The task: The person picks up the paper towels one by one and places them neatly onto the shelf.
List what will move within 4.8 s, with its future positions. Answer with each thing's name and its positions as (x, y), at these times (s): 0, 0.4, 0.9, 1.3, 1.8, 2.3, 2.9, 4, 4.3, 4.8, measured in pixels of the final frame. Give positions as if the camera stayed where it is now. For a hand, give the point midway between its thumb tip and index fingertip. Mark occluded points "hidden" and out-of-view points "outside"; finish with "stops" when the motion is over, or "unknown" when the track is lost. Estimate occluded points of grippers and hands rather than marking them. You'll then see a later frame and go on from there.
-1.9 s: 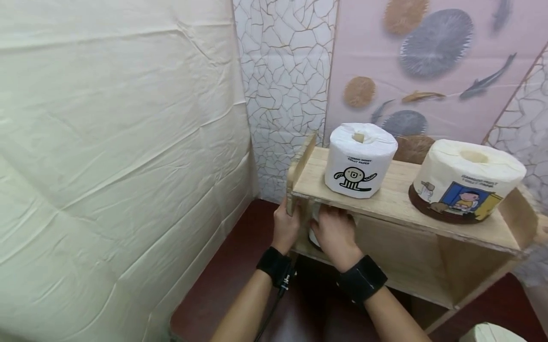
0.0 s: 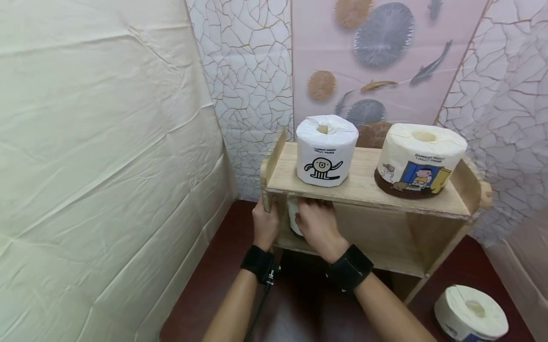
right hand: (303, 203) (305, 205) (308, 209) (310, 213) (311, 210) (311, 210) (304, 207) (297, 199) stops

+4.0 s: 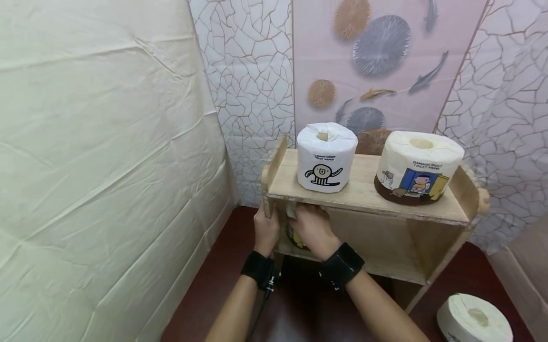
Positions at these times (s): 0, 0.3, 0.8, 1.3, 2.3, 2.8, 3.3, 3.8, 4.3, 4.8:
right hand: (298, 204) (298, 205) (301, 207) (306, 204) (305, 213) (304, 217) (306, 216) (307, 218) (312, 215) (314, 220)

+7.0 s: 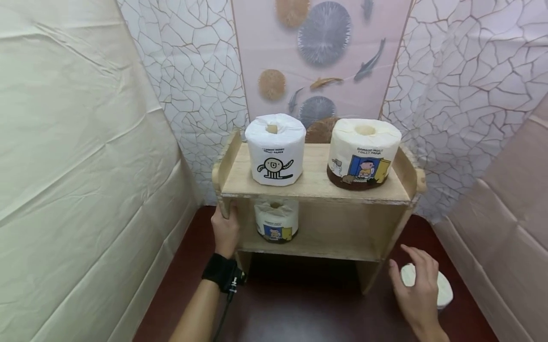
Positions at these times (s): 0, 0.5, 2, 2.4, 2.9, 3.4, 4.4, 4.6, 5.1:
cream paper roll with cartoon wrapper: (427, 288) (427, 288) (424, 291) (425, 293) (429, 294) (429, 294) (409, 295) (407, 292) (389, 284)
right hand: (401, 253) (411, 264) (413, 278) (415, 282) (419, 284) (421, 286) (403, 290) (402, 288) (387, 284)

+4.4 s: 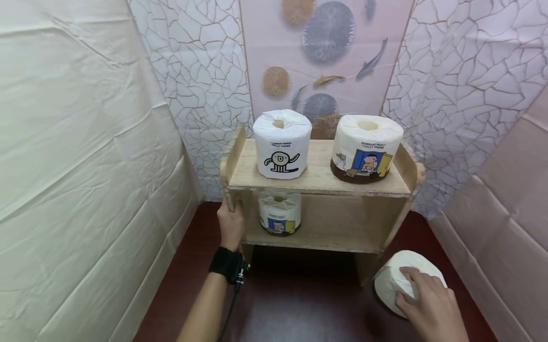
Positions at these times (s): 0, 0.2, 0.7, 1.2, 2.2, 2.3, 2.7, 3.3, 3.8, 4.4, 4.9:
cream paper roll with cartoon wrapper: (408, 284) (406, 280) (390, 272) (382, 259) (364, 236) (361, 234) (354, 224) stops
right hand: (403, 280) (401, 277) (388, 273) (380, 263) (363, 241) (361, 238) (357, 224) (352, 219) (347, 210) (342, 201) (340, 202)

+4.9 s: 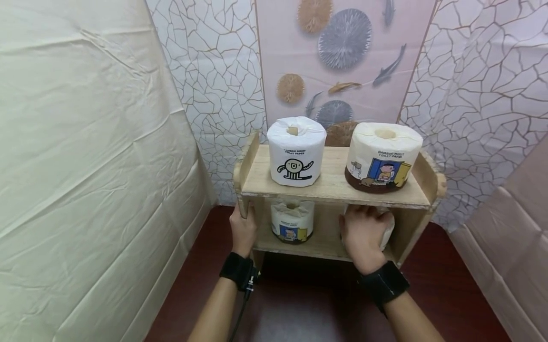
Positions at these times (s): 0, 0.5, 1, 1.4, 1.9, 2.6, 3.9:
cream paper roll with cartoon wrapper: (367, 230) (367, 230) (361, 227) (356, 226) stops
right hand: (354, 210) (360, 209) (356, 209) (354, 212) (356, 211) (357, 219) (343, 208)

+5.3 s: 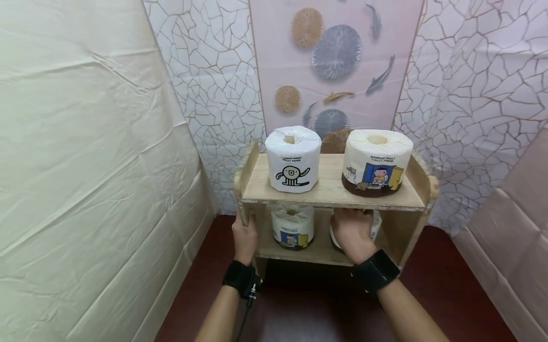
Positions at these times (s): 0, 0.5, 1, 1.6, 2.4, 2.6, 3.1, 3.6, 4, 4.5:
right hand: (343, 208) (344, 209) (348, 210) (345, 213) (351, 216) (349, 216) (352, 216) (354, 217) (356, 222) (357, 221)

